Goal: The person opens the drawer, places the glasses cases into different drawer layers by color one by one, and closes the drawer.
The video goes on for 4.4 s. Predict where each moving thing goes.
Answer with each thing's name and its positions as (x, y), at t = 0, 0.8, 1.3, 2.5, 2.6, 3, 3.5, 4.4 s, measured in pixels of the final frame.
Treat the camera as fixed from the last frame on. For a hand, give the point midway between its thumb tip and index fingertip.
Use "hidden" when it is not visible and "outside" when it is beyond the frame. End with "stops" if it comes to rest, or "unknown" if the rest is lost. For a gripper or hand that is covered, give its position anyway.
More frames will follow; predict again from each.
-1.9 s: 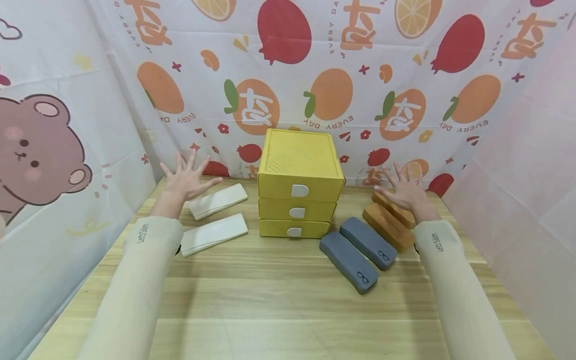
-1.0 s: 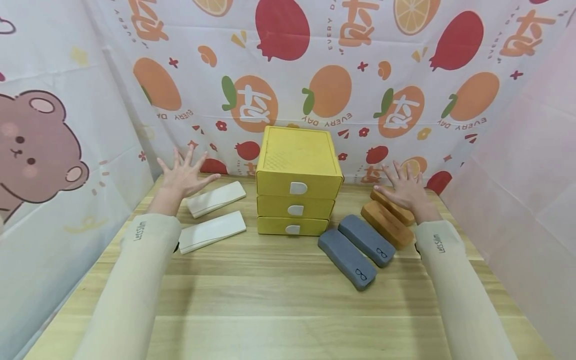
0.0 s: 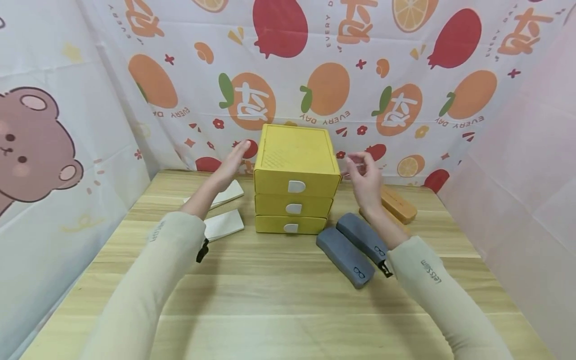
yellow drawer with white tab: (296, 184) (296, 184) (296, 185) (297, 191) (297, 192) (298, 195) (298, 200) (298, 204)
left hand: (231, 140) (246, 145) stops
right hand: (331, 158) (280, 184) (272, 184) (274, 195) (274, 197) (274, 204) (275, 210) (275, 222)

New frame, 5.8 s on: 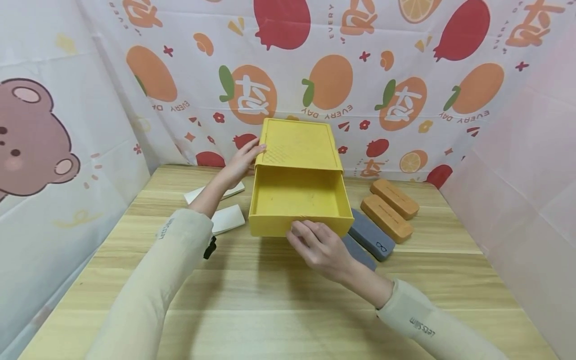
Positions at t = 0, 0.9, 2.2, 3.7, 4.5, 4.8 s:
gray glasses case: (357, 254) (357, 254) (357, 254) (348, 258) (374, 223) (382, 208)
right hand: (276, 234) (276, 240) (310, 220) (327, 244) (357, 216) (365, 198)

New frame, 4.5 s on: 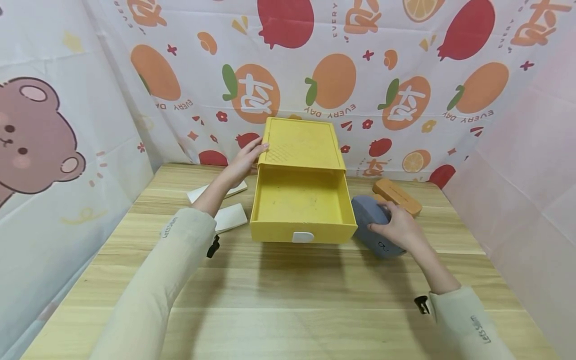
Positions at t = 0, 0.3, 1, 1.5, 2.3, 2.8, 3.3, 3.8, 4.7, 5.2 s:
gray glasses case: (377, 222) (385, 208) (361, 182) (332, 182) (305, 187) (301, 191) (301, 194) (301, 194) (299, 186) (299, 183)
right hand: (359, 215) (368, 198) (341, 174) (308, 177) (281, 188) (277, 192) (278, 195) (280, 198) (279, 188) (281, 185)

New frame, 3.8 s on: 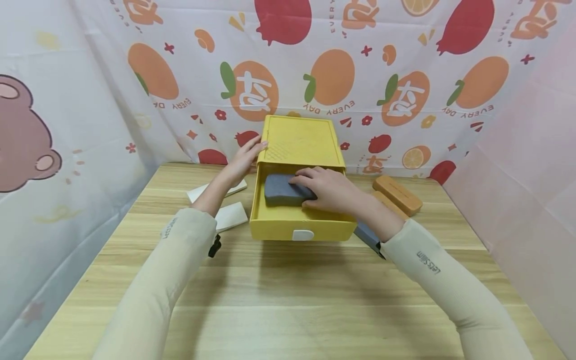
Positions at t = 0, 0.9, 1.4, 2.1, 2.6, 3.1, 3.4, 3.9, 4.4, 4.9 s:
gray glasses case: (301, 191) (299, 183) stops
gray glasses case: (367, 237) (367, 237) (367, 237) (367, 237) (367, 237) (367, 237) (365, 226) (362, 229) (368, 210) (371, 186)
right hand: (280, 195) (279, 185) (281, 182) (291, 174) (337, 175) (341, 219) (345, 223) (345, 224) (353, 205) (361, 179)

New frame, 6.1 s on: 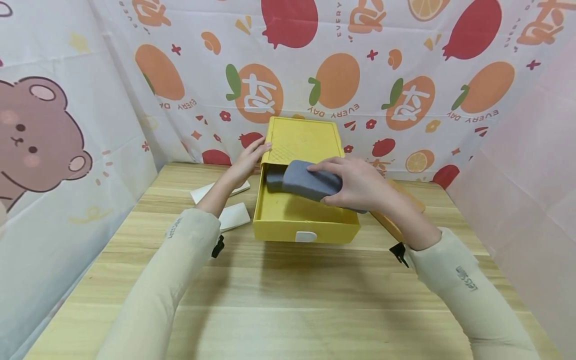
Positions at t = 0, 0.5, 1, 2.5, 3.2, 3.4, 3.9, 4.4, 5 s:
gray glasses case: (322, 186) (308, 198) (303, 205) stops
right hand: (300, 186) (283, 201) (277, 209) (280, 211) (281, 229) (278, 246) (281, 242) (282, 239) (280, 222)

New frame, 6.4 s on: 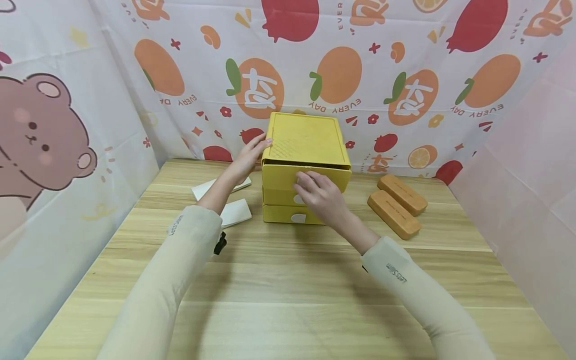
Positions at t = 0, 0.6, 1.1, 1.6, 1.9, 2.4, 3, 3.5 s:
right hand: (281, 184) (282, 179) (284, 196) (282, 199) (281, 199) (281, 200) (281, 207) (281, 215)

